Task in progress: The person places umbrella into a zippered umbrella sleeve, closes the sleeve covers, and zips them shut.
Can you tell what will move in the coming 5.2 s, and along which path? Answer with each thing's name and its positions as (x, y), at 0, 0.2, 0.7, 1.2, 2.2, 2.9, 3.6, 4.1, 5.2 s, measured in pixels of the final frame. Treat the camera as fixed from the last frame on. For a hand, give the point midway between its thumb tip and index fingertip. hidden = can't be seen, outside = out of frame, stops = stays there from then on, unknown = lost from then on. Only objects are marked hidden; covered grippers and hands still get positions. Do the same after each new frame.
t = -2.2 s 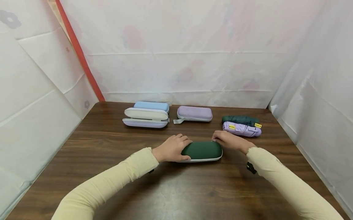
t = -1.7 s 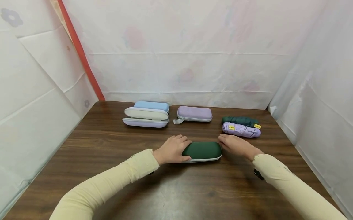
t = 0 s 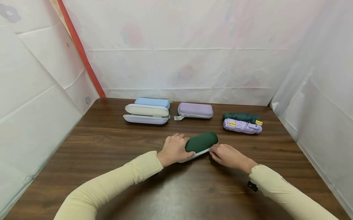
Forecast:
left hand: (187, 147) (187, 148) (190, 144) (195, 145) (194, 149) (191, 152) stops
right hand: (206, 156) (199, 159) (195, 161) (199, 160) (214, 161) (218, 160) (219, 162) (218, 165) (213, 169)

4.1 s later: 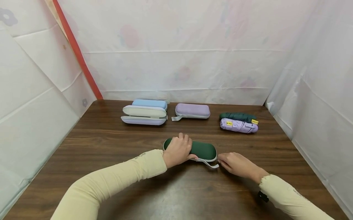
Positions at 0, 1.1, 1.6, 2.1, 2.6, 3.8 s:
dark green zippered case: (190, 150) (190, 149) (189, 149) (189, 149) (189, 148) (193, 128)
left hand: (187, 152) (187, 153) (187, 152) (178, 148) (165, 147) (171, 126)
right hand: (216, 164) (211, 168) (207, 168) (210, 159) (206, 149) (208, 129)

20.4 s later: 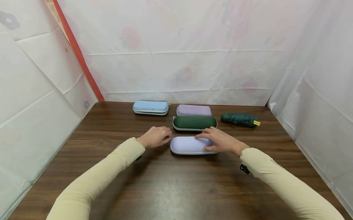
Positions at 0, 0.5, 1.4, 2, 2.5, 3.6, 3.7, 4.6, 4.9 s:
pale lavender zippered case: (195, 145) (196, 145) (196, 145) (196, 151) (196, 151) (189, 155) (187, 155) (189, 152) (190, 151)
left hand: (165, 140) (163, 141) (165, 146) (172, 148) (172, 147) (171, 149) (170, 150) (157, 150) (155, 151)
right hand: (195, 145) (195, 145) (194, 144) (190, 146) (188, 145) (187, 151) (187, 151) (191, 150) (192, 150)

